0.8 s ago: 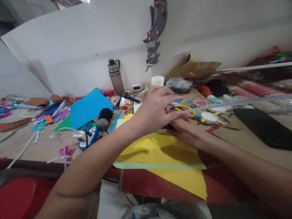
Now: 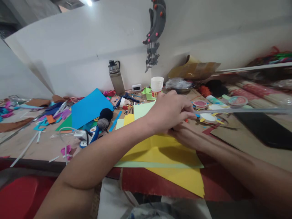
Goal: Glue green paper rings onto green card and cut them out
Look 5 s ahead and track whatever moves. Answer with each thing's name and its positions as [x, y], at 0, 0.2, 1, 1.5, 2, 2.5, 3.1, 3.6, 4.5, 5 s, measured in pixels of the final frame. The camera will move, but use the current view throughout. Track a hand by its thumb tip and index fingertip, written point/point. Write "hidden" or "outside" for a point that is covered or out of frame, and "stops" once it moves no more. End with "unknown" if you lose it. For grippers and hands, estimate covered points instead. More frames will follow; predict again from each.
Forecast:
blue hot glue gun with long glue stick: [171, 125] [172, 126] [161, 121] [152, 124] [163, 123] [170, 121] [178, 119] [180, 116] [172, 112] [172, 109]
small light green card: [142, 111] [142, 111] [147, 117] [148, 113] [147, 117] stops
left hand: [197, 115]/[192, 115] [197, 111]/[194, 110] [143, 121]/[139, 124] [140, 120]/[137, 125] [140, 123]/[135, 128] [140, 123]/[136, 128] stops
right hand: [164, 129]/[159, 126] [163, 128]/[158, 123] [162, 126]/[164, 128] [154, 130]/[156, 132] [166, 129]/[170, 131] unknown

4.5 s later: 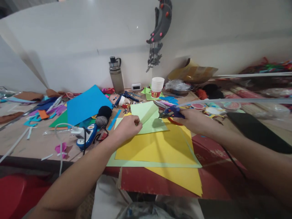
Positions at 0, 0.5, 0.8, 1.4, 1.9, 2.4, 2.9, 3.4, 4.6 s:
blue hot glue gun with long glue stick: [172, 113] [171, 110] [170, 109] [170, 121] [154, 124] [170, 116] [157, 115] [167, 117] [169, 113]
right hand: [173, 117]/[176, 120] [173, 115]/[176, 117] [171, 113]/[174, 115] [171, 128]/[179, 132] [158, 130]/[162, 133] [170, 121]/[172, 122] [159, 121]/[162, 123] [168, 122]/[173, 124] [168, 118]/[172, 119]

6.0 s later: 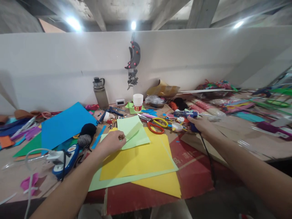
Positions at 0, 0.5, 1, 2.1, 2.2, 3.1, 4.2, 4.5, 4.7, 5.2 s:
blue hot glue gun with long glue stick: hidden [190, 120] [190, 123] [190, 130] stops
left hand: [124, 139]/[124, 142] [125, 139]/[125, 142] [125, 139]/[125, 142] [139, 155]/[143, 141] [139, 155]/[143, 141] [141, 160]/[144, 143] [134, 157]/[133, 136] unknown

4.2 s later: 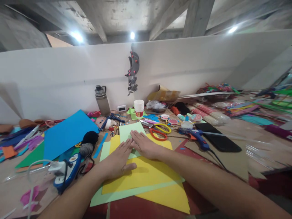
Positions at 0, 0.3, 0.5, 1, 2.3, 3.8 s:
right hand: [132, 145]/[131, 133] [130, 147]/[130, 134] [130, 148]/[130, 135] [134, 138]/[134, 125] [134, 150]/[132, 136] [136, 145]/[136, 141]

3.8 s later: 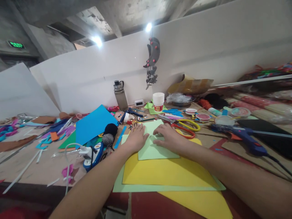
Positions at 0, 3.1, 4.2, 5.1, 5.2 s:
small light green card: [154, 140] [161, 140] [172, 166] [170, 155] [171, 154]
left hand: [148, 134]/[145, 127] [145, 121]/[144, 126] [156, 140]/[151, 143] [151, 138]/[148, 142] [152, 137]/[149, 142]
right hand: [155, 139]/[155, 135] [166, 112]/[158, 121] [164, 132]/[166, 135] [165, 122]/[170, 126] [164, 117]/[166, 122]

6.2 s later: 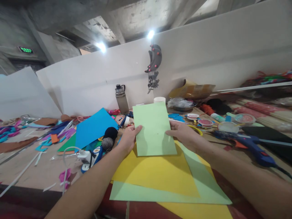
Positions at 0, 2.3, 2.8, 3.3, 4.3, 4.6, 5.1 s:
small light green card: [154, 130] [158, 137] [159, 157] [162, 161] stops
light green paper ring: hidden hidden hidden hidden [149, 140] [145, 141] [143, 142]
left hand: [143, 125]/[144, 125] [139, 122]/[142, 122] [136, 126]/[134, 129] [130, 121]/[128, 121] [152, 150]/[152, 130] [148, 148]/[150, 131] [137, 127]/[139, 131]
right hand: [164, 133]/[159, 126] [163, 127]/[161, 130] [165, 141]/[166, 136] [156, 152]/[155, 147] [162, 138]/[160, 140] [162, 140]/[160, 141] [158, 142]/[155, 140]

